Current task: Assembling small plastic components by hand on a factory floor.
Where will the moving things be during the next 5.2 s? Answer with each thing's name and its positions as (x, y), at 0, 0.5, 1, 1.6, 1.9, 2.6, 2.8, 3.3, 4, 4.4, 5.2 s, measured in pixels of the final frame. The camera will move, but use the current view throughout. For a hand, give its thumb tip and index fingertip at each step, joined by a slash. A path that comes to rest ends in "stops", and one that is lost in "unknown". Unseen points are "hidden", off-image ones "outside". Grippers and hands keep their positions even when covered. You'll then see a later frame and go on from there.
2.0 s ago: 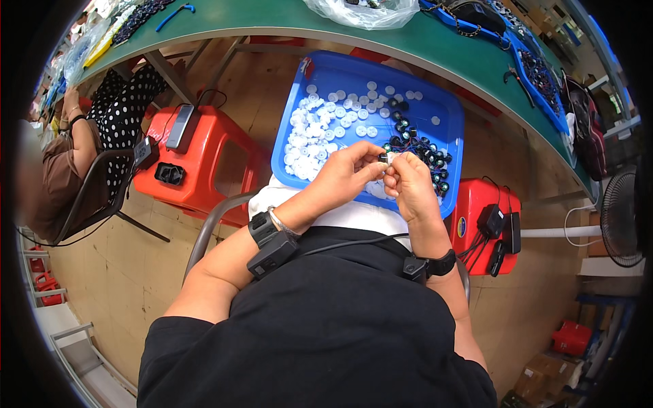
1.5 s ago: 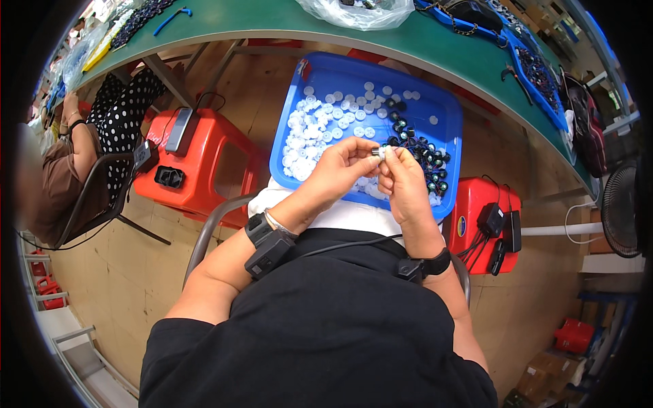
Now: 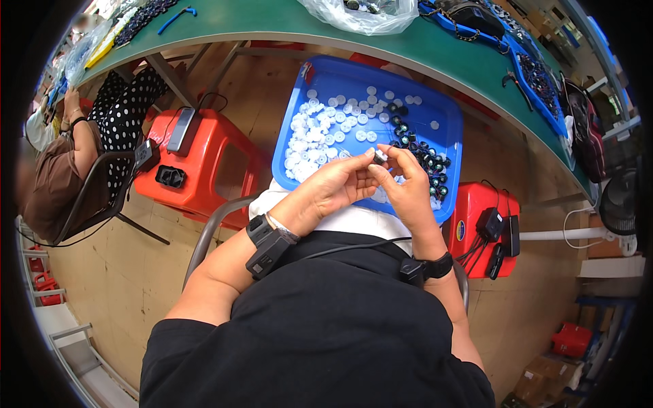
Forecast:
dark bead with white disc attached: (380, 157) (379, 160) (378, 166) (378, 161) (377, 164) (400, 155) (404, 153) hidden hidden hidden hidden
white plastic disc: hidden hidden hidden hidden hidden hidden hidden hidden hidden (376, 121) (389, 160)
left hand: (368, 152)/(380, 160) (367, 153)/(381, 160) (371, 155)/(379, 169) (372, 152)/(383, 161) (370, 153)/(381, 162) (404, 170)/(401, 160) (404, 167)/(399, 152) (401, 14)/(399, 23) (356, 137)/(360, 130) (376, 125)/(378, 116) (394, 165)/(393, 159)
right hand: (375, 166)/(381, 149) (377, 167)/(386, 157) (380, 172)/(385, 159) (377, 170)/(383, 154) (379, 172)/(382, 160) (394, 163)/(404, 141) (395, 161)/(404, 137) (398, 157)/(401, 145) (392, 151)/(391, 142) (416, 137)/(418, 124) (403, 150)/(398, 151)

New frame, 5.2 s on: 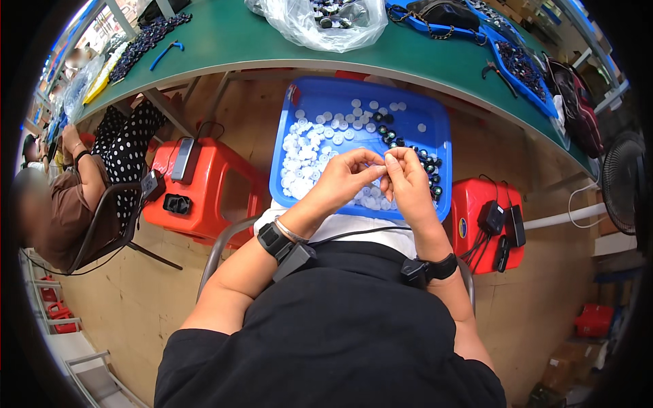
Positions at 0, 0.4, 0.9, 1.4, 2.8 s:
white plastic disc: (379, 168) (372, 166) (363, 163) (366, 162) hidden
left hand: (383, 172)/(383, 166) (377, 183)/(377, 181) (358, 151)/(367, 155) (357, 155)/(369, 153) unknown
right hand: (390, 157)/(386, 158) (385, 175)/(383, 185) (386, 172)/(382, 173) (385, 172)/(387, 177) (384, 172)/(383, 172)

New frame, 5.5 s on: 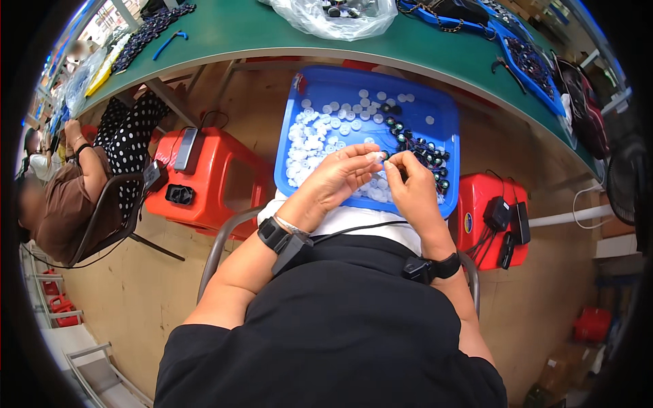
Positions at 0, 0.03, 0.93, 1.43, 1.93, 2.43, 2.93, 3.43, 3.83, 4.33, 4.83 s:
white plastic disc: (380, 156) (381, 156) (382, 160) (381, 160) (380, 167) (383, 166) (385, 164) (387, 162) (392, 160) stops
dark bead with thin wires: (403, 175) (404, 176) (404, 175) (403, 175) (391, 172) hidden hidden hidden (384, 160) stops
left hand: (374, 155)/(377, 148) (374, 155)/(377, 149) (376, 158)/(380, 152) (378, 160)/(377, 149) (381, 170)/(376, 148) (383, 174)/(376, 137) (390, 172)/(383, 146) (380, 160)/(384, 161) (386, 168)/(385, 158) (388, 171)/(389, 160) (390, 167)/(390, 165)
right hand: (390, 165)/(394, 166) (389, 166)/(394, 169) (390, 165)/(393, 167) (385, 170)/(386, 170) (382, 173)/(389, 161) (381, 158)/(383, 161) (386, 160)/(385, 160) (390, 157)/(393, 162) (396, 152)/(393, 159) (398, 155)/(395, 162) (398, 149)/(394, 158)

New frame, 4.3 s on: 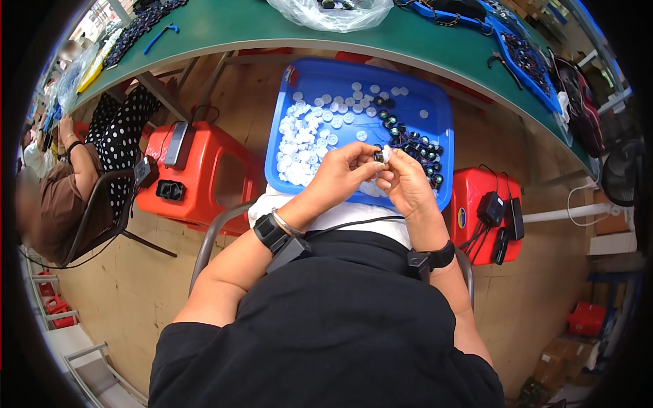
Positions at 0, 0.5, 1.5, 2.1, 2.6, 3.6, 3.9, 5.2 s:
left hand: (379, 164)/(380, 154) (382, 160)/(381, 159) (372, 141)/(378, 158) (374, 89)/(373, 90) (358, 136)/(355, 125) (363, 149)/(373, 147) stops
right hand: (390, 148)/(387, 155) (390, 142)/(386, 151) (377, 158)/(384, 151) (412, 149)/(413, 147) (373, 145)/(384, 143) (382, 155)/(383, 155) (387, 153)/(390, 154) (387, 161)/(390, 165)

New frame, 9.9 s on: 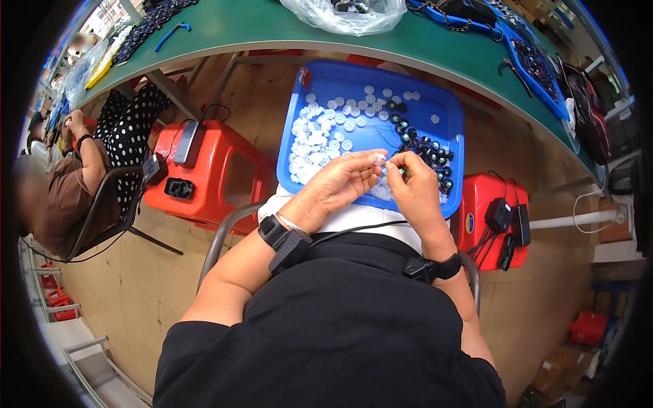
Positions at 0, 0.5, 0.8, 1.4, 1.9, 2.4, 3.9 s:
white plastic disc: (381, 160) (380, 161) (380, 159) (381, 160) (379, 161) (377, 164) (394, 159)
dark bead with thin wires: (402, 172) (400, 172) (403, 171) (402, 173) (399, 169) hidden (386, 160)
left hand: (375, 157)/(383, 154) (377, 158)/(384, 156) (373, 155)/(382, 154) (374, 156)/(383, 154) (379, 161)/(384, 157) (383, 170)/(381, 150) (386, 168)/(387, 159)
right hand: (391, 166)/(394, 168) (389, 165)/(392, 167) (389, 165)/(391, 167) (390, 165)/(394, 167) (388, 166)/(389, 167) (383, 164)/(386, 161) (397, 154)/(392, 164)

